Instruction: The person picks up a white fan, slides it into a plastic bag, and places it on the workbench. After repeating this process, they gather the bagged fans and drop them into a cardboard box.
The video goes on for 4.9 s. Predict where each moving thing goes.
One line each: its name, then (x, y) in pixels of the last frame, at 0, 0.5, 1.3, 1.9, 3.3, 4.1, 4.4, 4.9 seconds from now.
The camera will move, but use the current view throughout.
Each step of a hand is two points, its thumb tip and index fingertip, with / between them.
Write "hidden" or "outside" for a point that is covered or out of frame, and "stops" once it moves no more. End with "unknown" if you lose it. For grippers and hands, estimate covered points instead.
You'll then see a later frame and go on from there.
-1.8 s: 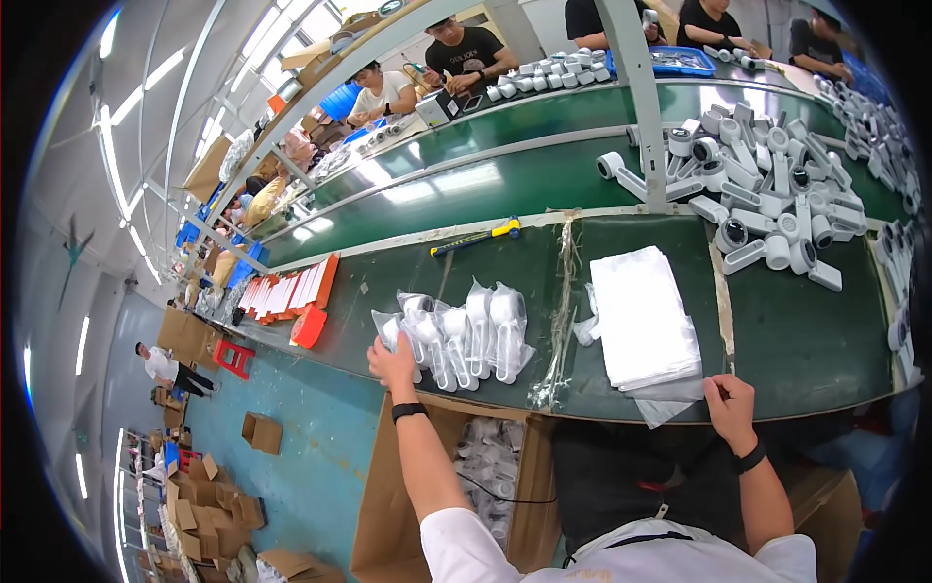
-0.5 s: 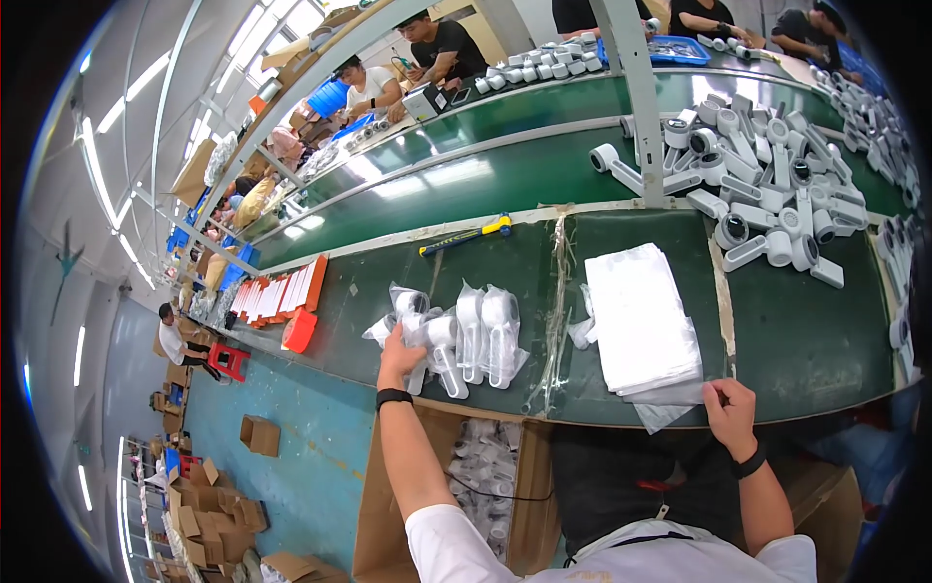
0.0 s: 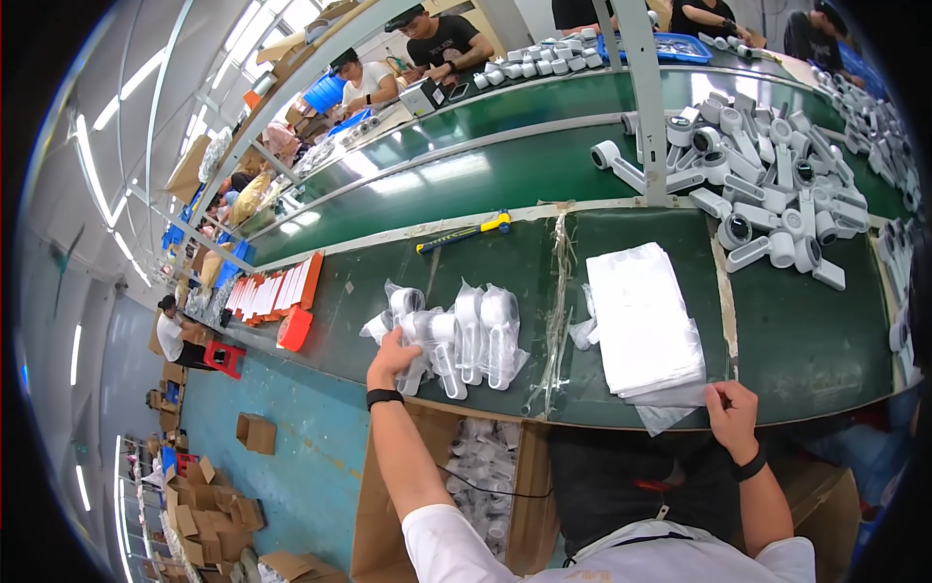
bunch of bagged white fans: (402, 329) (404, 325) (367, 431) (474, 458) hidden hidden hidden hidden
clear plastic bag: (671, 405) (675, 403) (685, 389) (678, 407) (661, 412) (660, 443) (651, 456) (633, 449)
left hand: (421, 344)/(403, 327) (429, 349)/(405, 330) (389, 449)/(373, 448) (485, 470)/(475, 473) (623, 409)/(620, 400) (658, 457)/(657, 440) (625, 416)/(629, 409) (611, 427)/(612, 416)
right hand: (712, 388)/(714, 391) (713, 387)/(716, 390) (719, 387)/(721, 389) (726, 387)/(724, 386) (687, 439)/(684, 420) (670, 457)/(676, 460) (679, 453)/(684, 445) (813, 295)/(823, 267)

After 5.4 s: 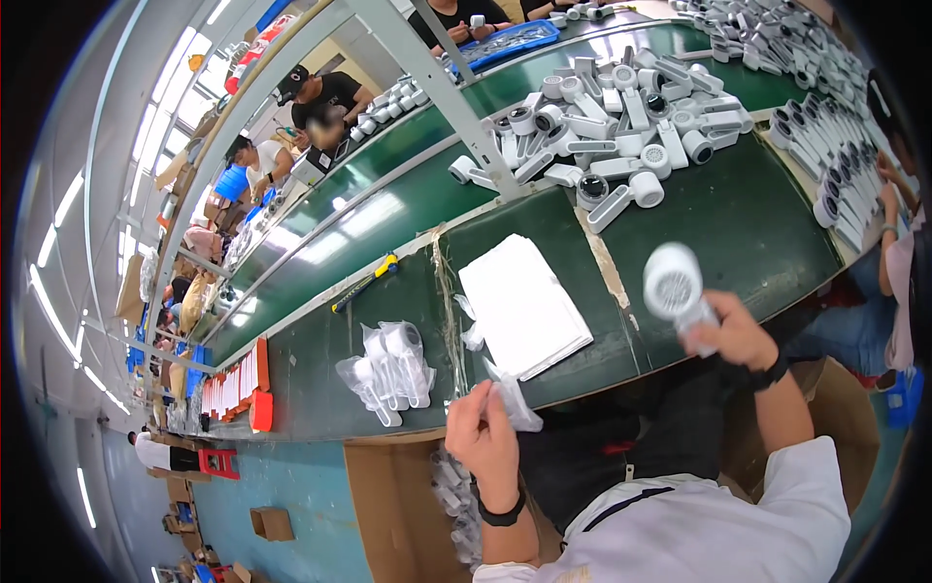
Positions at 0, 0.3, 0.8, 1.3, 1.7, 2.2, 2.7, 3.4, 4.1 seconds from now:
white handheld fan: (681, 296) (607, 431) (597, 409) (584, 374) (580, 357) (569, 355) (580, 345) (397, 413) (368, 382)
clear plastic bag: (514, 399) (562, 366) (551, 369) (565, 368) (557, 357) (554, 353) (583, 348) (407, 412) (369, 383)
left hand: (495, 394)/(492, 385) (549, 381)/(537, 364) (551, 400)/(547, 366) (548, 393)/(547, 363) (589, 400)/(594, 381) (564, 388)/(565, 383) (571, 403)/(562, 382) (427, 429)/(405, 414) (399, 375)/(367, 383)
right hand: (689, 332)/(682, 320) (638, 445)/(619, 420) (631, 419)/(584, 369) (607, 400)/(587, 343) (594, 386)/(594, 333) (586, 385)/(598, 319) (591, 362)/(592, 329) (567, 397)/(565, 390) (582, 376)/(587, 373)

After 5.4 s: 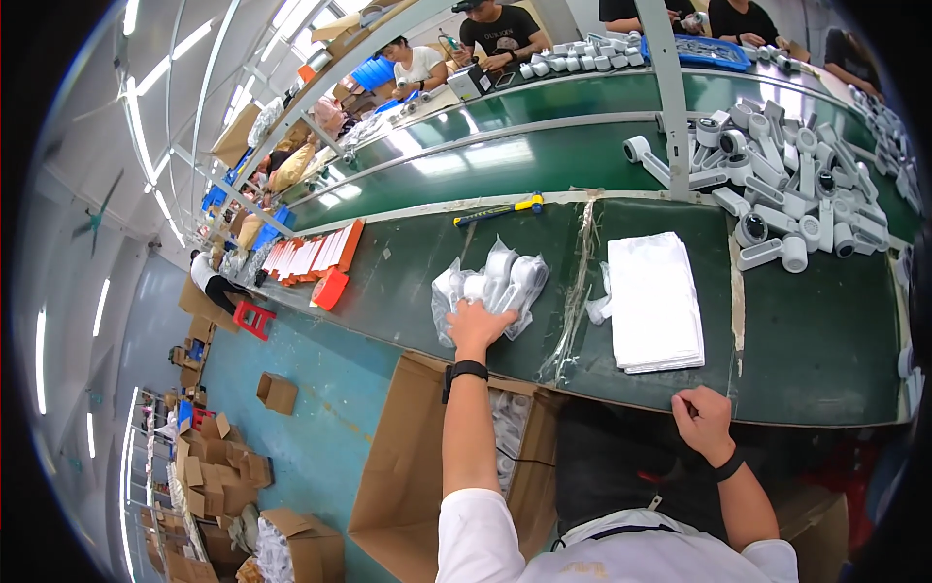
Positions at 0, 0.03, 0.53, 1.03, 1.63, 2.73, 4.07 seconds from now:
bunch of bagged white fans: (491, 290) (491, 290) (492, 297) (468, 312) (411, 429) hidden hidden
white handheld fan: (473, 300) (473, 300) (474, 306) (458, 320) (406, 441) hidden hidden
clear plastic bag: (473, 300) (473, 300) (474, 306) (458, 320) (406, 441) hidden hidden
left hand: (512, 316)/(479, 308) (512, 316)/(480, 308) (511, 321)/(480, 313) (491, 334)/(463, 330) (440, 452)/(417, 458) (436, 392)/(437, 392) (655, 342)/(648, 332)
right hand: (679, 398)/(682, 400) (679, 398)/(682, 400) (680, 399)/(683, 401) (683, 396)/(686, 398) (687, 394)/(690, 398) (686, 404)/(691, 400) (735, 258)/(752, 244)

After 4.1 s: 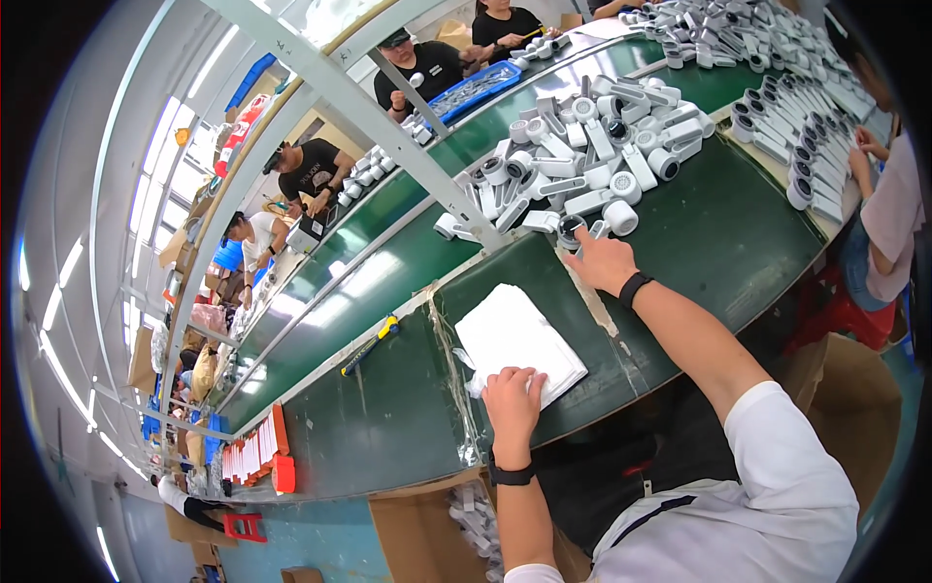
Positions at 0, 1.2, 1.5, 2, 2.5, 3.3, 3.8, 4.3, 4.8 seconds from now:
white handheld fan: (607, 226) (600, 343) (605, 324) (627, 386) (596, 405) (603, 339) (568, 376) (502, 395) (413, 429)
clear plastic bag: hidden (560, 367) (561, 384) (566, 381) (569, 382) (600, 342) (571, 381) (511, 396) (416, 427)
white handheld fan: (571, 230) (571, 230) (571, 230) (571, 230) (571, 230) (571, 230) (571, 230) (571, 230) (555, 220)
left hand: (542, 377)/(532, 374) (561, 368)/(564, 365) (538, 373)/(546, 373) (551, 369)/(559, 364) (567, 383)/(575, 371) (608, 400)/(606, 391) (576, 409)/(584, 394) (513, 424)/(512, 408) (428, 439)/(409, 445)
right hand: (572, 261)/(582, 237) (587, 386)/(585, 363) (589, 363)/(590, 348) (630, 414)/(626, 386) (616, 424)/(589, 371) (600, 354)/(607, 323) (580, 377)/(585, 354) (592, 397)/(583, 389) (549, 237)/(548, 210)

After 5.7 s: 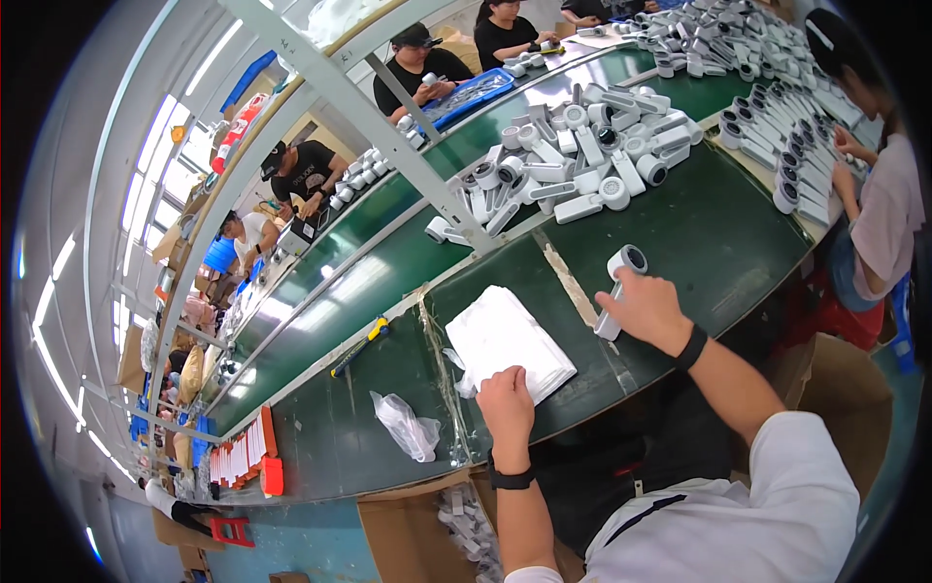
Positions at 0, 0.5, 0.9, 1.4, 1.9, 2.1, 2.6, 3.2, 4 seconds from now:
white handheld fan: (620, 287) (618, 278) (640, 326) (583, 349) (616, 367) (619, 405) (605, 397) (601, 367) (508, 393)
clear plastic bag: hidden hidden (546, 369) (557, 370) (563, 380) (573, 370) (570, 375) (586, 353) (509, 394)
left hand: (523, 372)/(520, 370) (535, 377)/(528, 374) (539, 370)/(539, 367) (555, 373)/(558, 369) (541, 371)/(547, 373) (553, 366)/(560, 369) (582, 381)/(575, 378) (574, 394)/(569, 381) (511, 409)/(524, 405)
right hand: (607, 298)/(618, 276) (626, 297)/(638, 268) (625, 358)/(608, 327) (576, 371)/(579, 340) (611, 382)/(602, 340) (632, 417)/(605, 354) (595, 398)/(584, 375) (593, 379)/(584, 364) (582, 429)/(580, 423)

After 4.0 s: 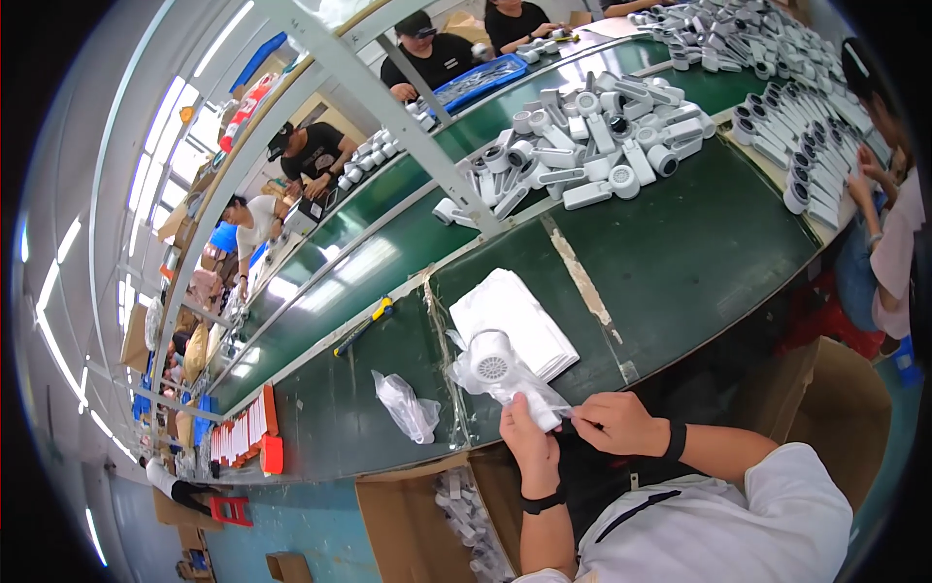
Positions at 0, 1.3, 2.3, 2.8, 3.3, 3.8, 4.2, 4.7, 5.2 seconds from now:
white handheld fan: (508, 377) (400, 408) stops
clear plastic bag: (508, 379) (400, 408) (397, 415) stops
white handheld fan: (623, 181) (623, 181) (623, 181) (626, 201) (656, 284) (598, 328) (615, 321) (606, 402) (591, 342)
clear plastic bag: hidden hidden hidden hidden hidden (557, 360) (566, 373) (572, 357) (589, 342)
left hand: (510, 395)/(523, 391) (428, 415)/(385, 417) (463, 402)/(463, 404) (468, 393)/(465, 393) (518, 360)/(515, 357) (555, 365)/(553, 361) (531, 366)/(537, 367) (559, 372)/(561, 371) (617, 392)/(617, 391)
right hand: (580, 417)/(578, 411) (608, 369)/(609, 368) (576, 210)/(590, 189) (601, 239)/(612, 225) (655, 331)/(638, 294) (574, 382)/(585, 360) (602, 368)/(605, 354) (629, 410)/(603, 363) (598, 366)/(599, 333)

